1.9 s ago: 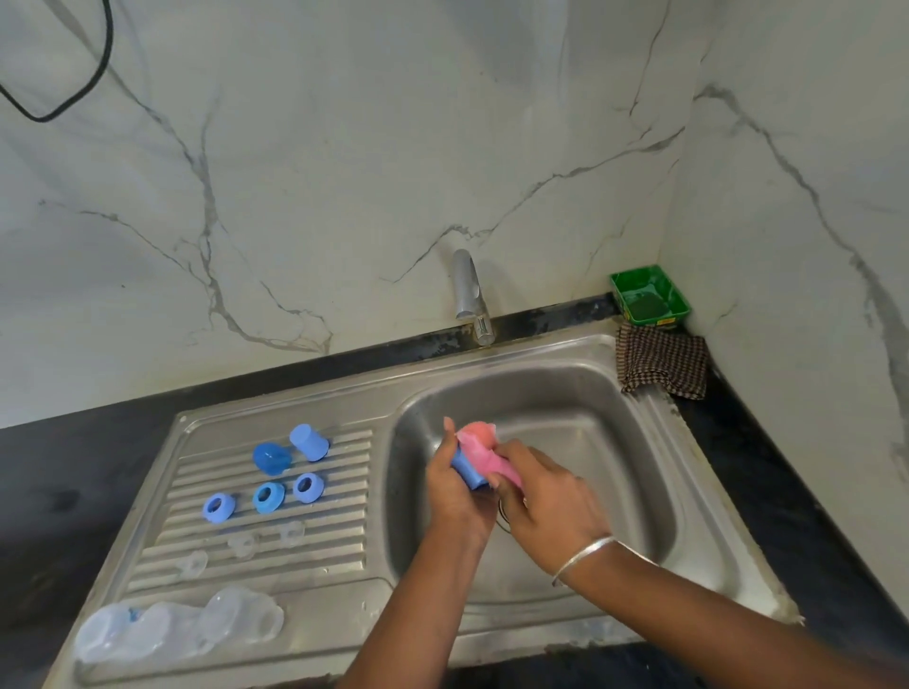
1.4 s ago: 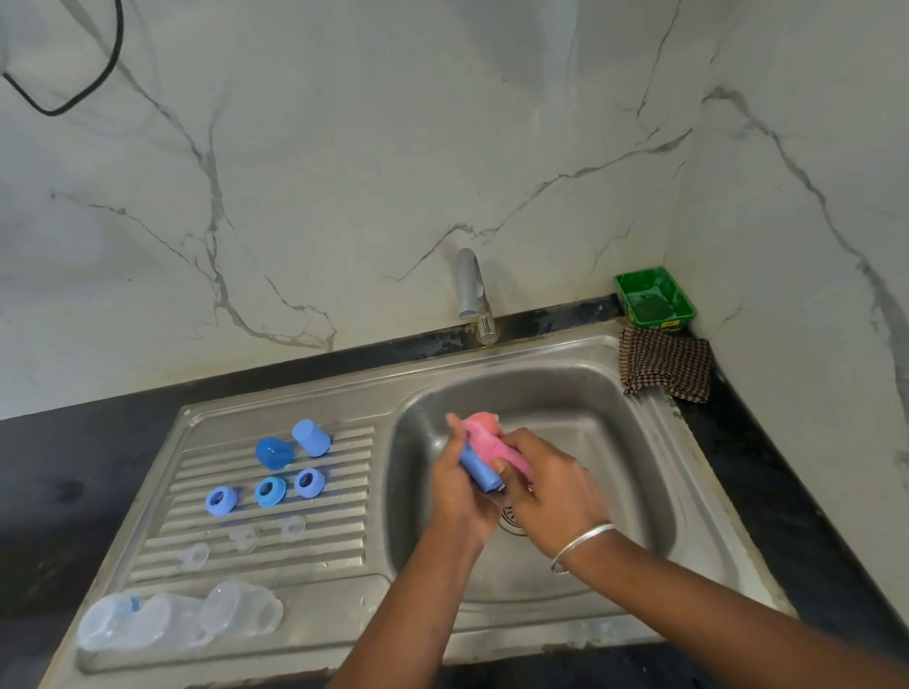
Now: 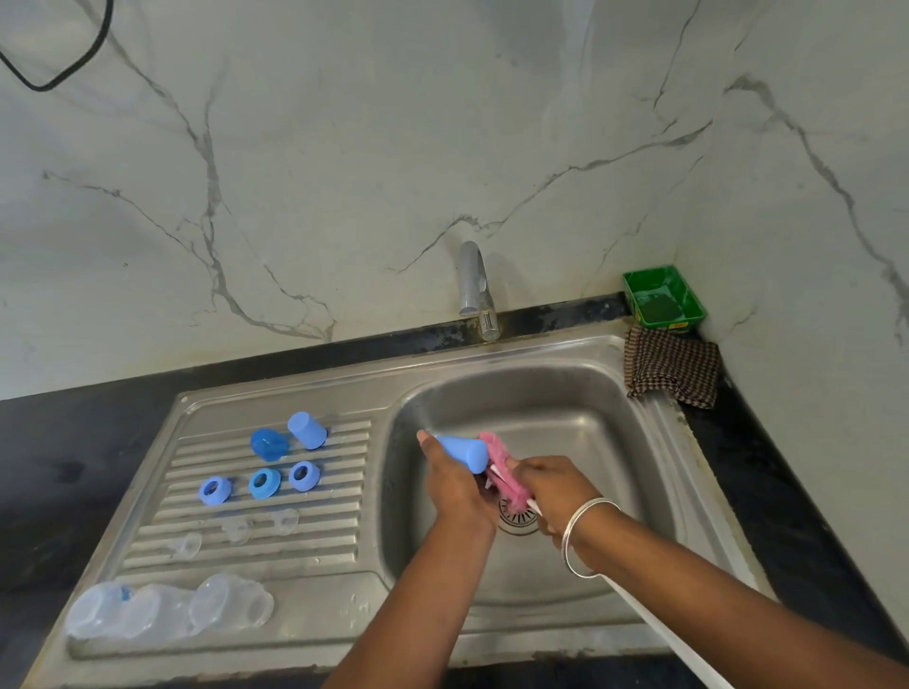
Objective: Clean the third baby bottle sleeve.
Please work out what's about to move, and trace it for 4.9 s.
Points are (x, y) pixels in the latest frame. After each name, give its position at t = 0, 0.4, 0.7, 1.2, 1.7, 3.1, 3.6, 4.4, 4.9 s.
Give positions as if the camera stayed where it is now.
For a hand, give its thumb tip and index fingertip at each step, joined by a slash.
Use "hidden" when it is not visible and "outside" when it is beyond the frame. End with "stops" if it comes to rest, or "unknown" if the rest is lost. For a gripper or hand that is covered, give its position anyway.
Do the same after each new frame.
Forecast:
pink sponge brush with white handle: (504, 475) (473, 467) (481, 466) (587, 407) (684, 365) (695, 371) stops
light blue bottle cap sleeve: (463, 452) (482, 453) (495, 454) (519, 455) (547, 456) (481, 377) (482, 376) (481, 374) (495, 396)
left hand: (436, 426)/(469, 436) (428, 433)/(478, 436) (443, 441)/(492, 446) (527, 416)/(522, 436) (574, 453)/(551, 438) (497, 385)/(478, 370) (503, 382)/(486, 363) (485, 359)/(484, 363) (515, 392)/(493, 382)
right hand: (511, 461)/(508, 494) (496, 496)/(478, 454) (506, 490)/(486, 457) (600, 424)/(586, 408) (696, 396)/(694, 356) (490, 320)/(491, 334) unknown

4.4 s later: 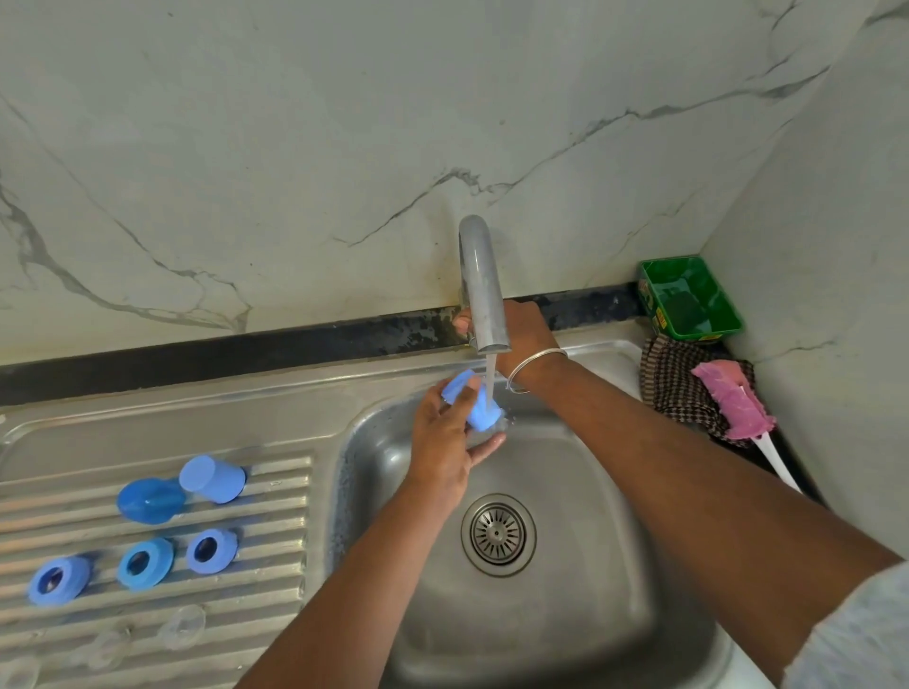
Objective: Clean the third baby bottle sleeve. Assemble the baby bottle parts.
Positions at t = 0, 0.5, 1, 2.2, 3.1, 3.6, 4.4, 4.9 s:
light blue bottle cap sleeve: (474, 402) (491, 431) (469, 472) (500, 583) (151, 490) (64, 500) (60, 515) (62, 516)
left hand: (482, 385)/(476, 385) (520, 427)/(487, 411) (485, 454)/(465, 465) (483, 652)/(479, 573) (147, 545)/(102, 492) (52, 542)/(19, 506) (10, 540)/outside (157, 573)/(178, 540)
right hand: (477, 326)/(482, 345) (481, 324)/(490, 343) (488, 455)/(484, 416) (499, 644)/(481, 577) (257, 573)/(242, 544) (199, 633)/(176, 615) (186, 646)/(184, 593) (191, 643)/(188, 607)

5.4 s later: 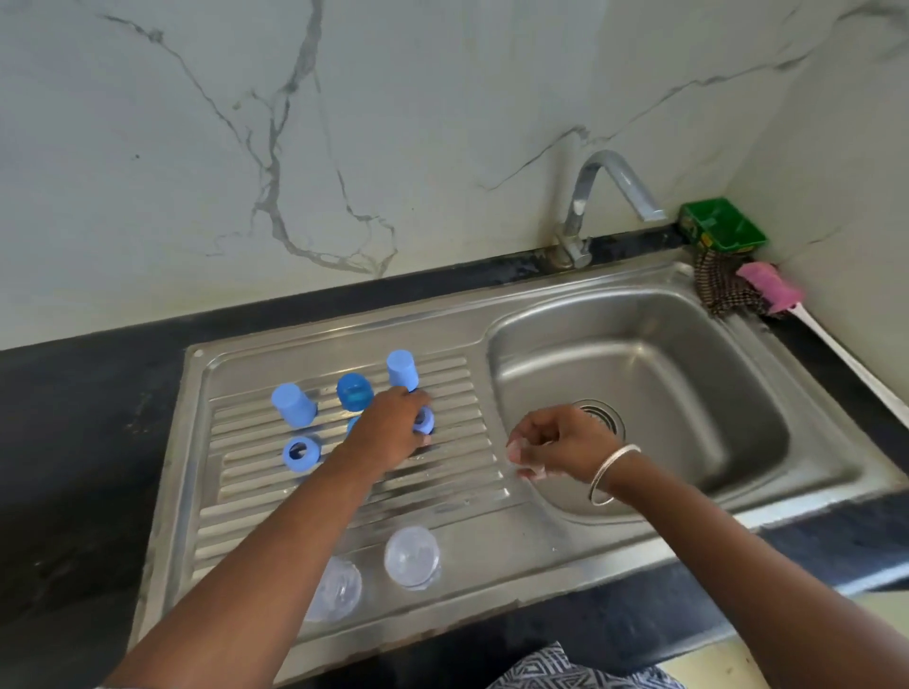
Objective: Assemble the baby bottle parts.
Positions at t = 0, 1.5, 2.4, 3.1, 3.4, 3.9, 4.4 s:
periwinkle bottle collar ring: (422, 420) (656, 420) (667, 412) (664, 432) (659, 430) (665, 420) (667, 425)
clear silicone bottle nipple: (523, 457) (686, 403) (688, 406) (684, 427) (680, 425) (687, 414) (689, 420)
left hand: (424, 435)/(422, 420) (665, 402)/(681, 416) (673, 392)/(678, 407) (686, 420)/(679, 417) (679, 414)/(675, 412) (722, 425)/(696, 408) (710, 440)/(690, 403)
right hand: (513, 461)/(514, 455) (691, 412)/(681, 405) (686, 400)/(689, 391) (686, 440)/(686, 419) (679, 426)/(684, 419) (679, 410)/(688, 412) (675, 419)/(687, 415)

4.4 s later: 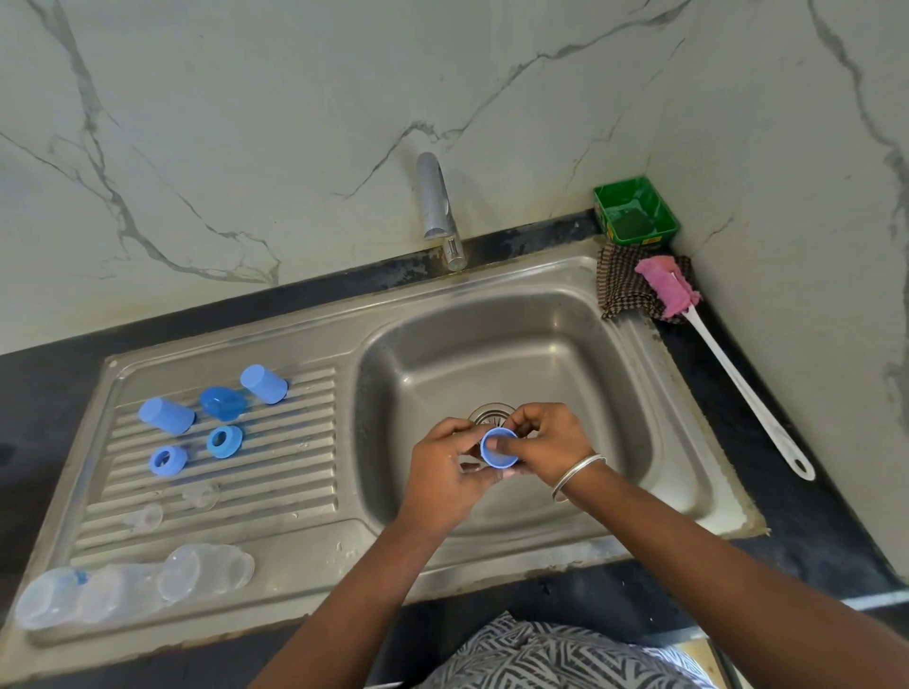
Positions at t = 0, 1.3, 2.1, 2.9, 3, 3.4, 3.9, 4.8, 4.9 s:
periwinkle bottle collar ring: (500, 448) (510, 450) (489, 442) (437, 456) (413, 456) (266, 415) (265, 442) (269, 456) (270, 458)
clear silicone bottle nipple: (500, 448) (508, 450) (487, 442) (436, 456) (412, 456) (285, 420) (271, 442) (269, 455) (268, 457)
left hand: (515, 471)/(502, 429) (507, 476)/(500, 425) (500, 457)/(487, 408) (445, 473)/(439, 430) (422, 473)/(418, 428) (276, 424)/(282, 415) (171, 430)/(172, 430) (164, 446)/(192, 428) (176, 448)/(203, 427)
right hand: (486, 445)/(503, 441) (516, 453)/(491, 434) (490, 442)/(491, 427) (425, 463)/(433, 435) (402, 463)/(411, 435) (264, 448)/(270, 398) (260, 458)/(270, 430) (184, 503)/(179, 486) (192, 501)/(190, 498)

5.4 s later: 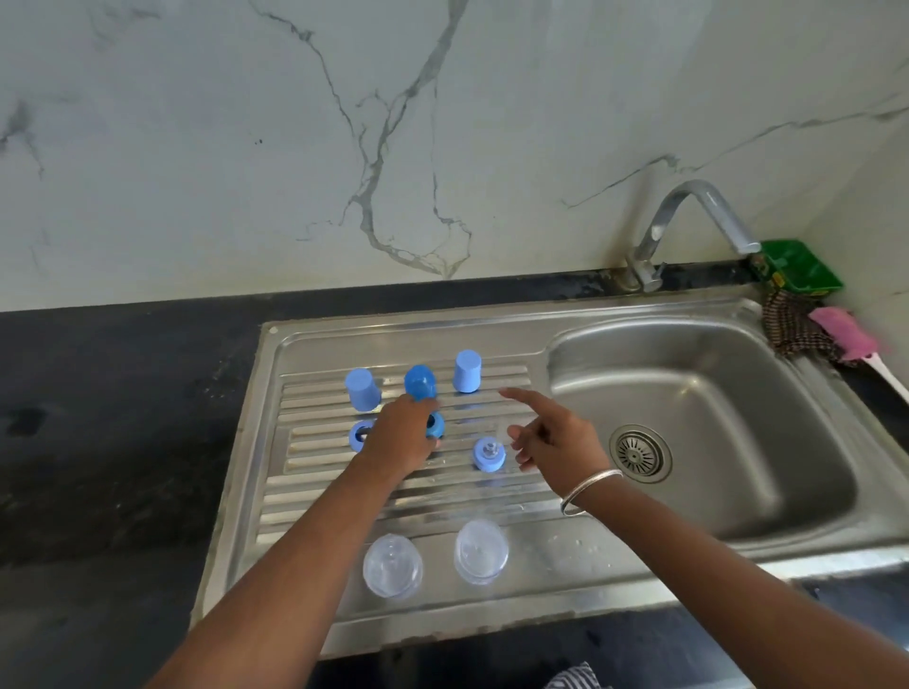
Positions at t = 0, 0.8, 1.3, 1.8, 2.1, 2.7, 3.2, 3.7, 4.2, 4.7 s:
sky blue bottle collar ring: (432, 425) (595, 404) (692, 429) (726, 425) (731, 428) (719, 439) stops
clear silicone bottle nipple: (506, 454) (668, 411) (717, 425) (738, 424) (744, 427) (732, 438) (742, 441) stops
left hand: (440, 440)/(438, 403) (597, 387)/(615, 411) (696, 416)/(725, 428) (731, 403)/(749, 411) (758, 419)/(752, 426) (740, 424)/(740, 424) (747, 427)/(784, 424) (741, 427)/(754, 429) (744, 428)/(747, 426) (737, 429)/(769, 424)
right hand: (518, 431)/(501, 403) (664, 419)/(679, 414) (721, 438)/(728, 425) (744, 430)/(765, 419) (752, 429)/(756, 412) (749, 429)/(745, 428) (743, 432)/(748, 432) (734, 447)/(743, 439) (747, 430)/(747, 434) (743, 454)/(748, 440)

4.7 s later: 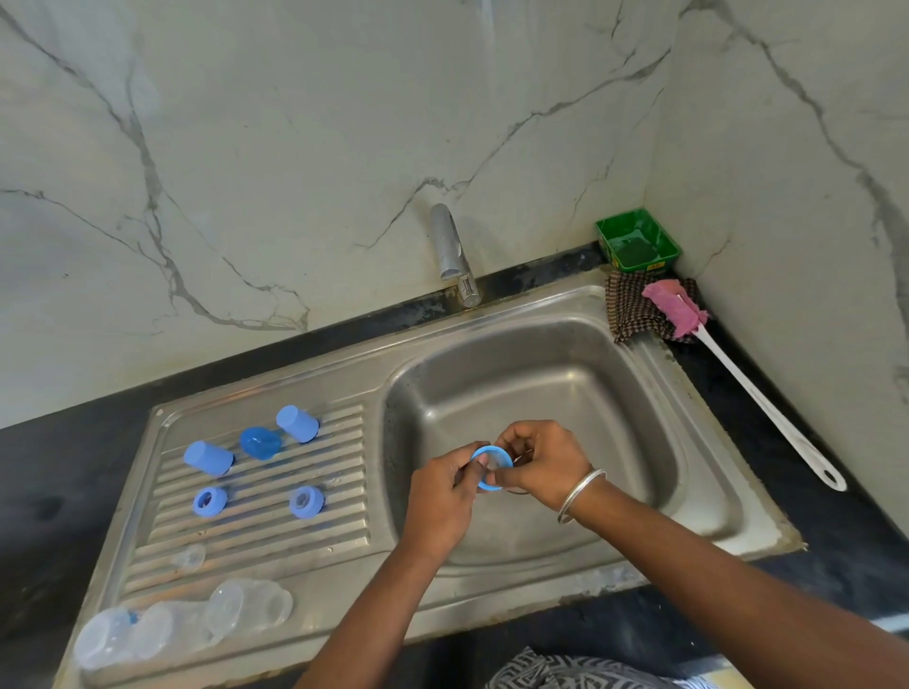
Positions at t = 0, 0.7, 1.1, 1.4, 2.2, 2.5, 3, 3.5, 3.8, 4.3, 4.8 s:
sky blue bottle collar ring: (491, 467) (490, 470) (473, 455) (470, 450) (393, 483) (361, 503) (333, 517) (332, 525) (326, 531) stops
clear silicone bottle nipple: (491, 467) (490, 470) (489, 456) (488, 454) (402, 480) (370, 500) (340, 515) (340, 524) (334, 529) (338, 527) (324, 529)
left hand: (483, 453)/(505, 445) (481, 458)/(493, 448) (468, 455)/(490, 453) (476, 456)/(496, 447) (381, 449)/(418, 472) (347, 468)/(380, 493) (324, 483)/(356, 505) (319, 492)/(350, 516) (318, 499)/(348, 521) (322, 499)/(356, 517) (314, 491)/(357, 523)
right hand: (488, 479)/(496, 463) (492, 466)/(492, 461) (489, 466)/(478, 439) (484, 461)/(482, 441) (411, 480)/(395, 468) (364, 497)/(366, 494) (334, 513)/(337, 504) (342, 517)/(338, 525) (327, 524)/(339, 531) (323, 536)/(336, 529) (320, 519)/(330, 513)

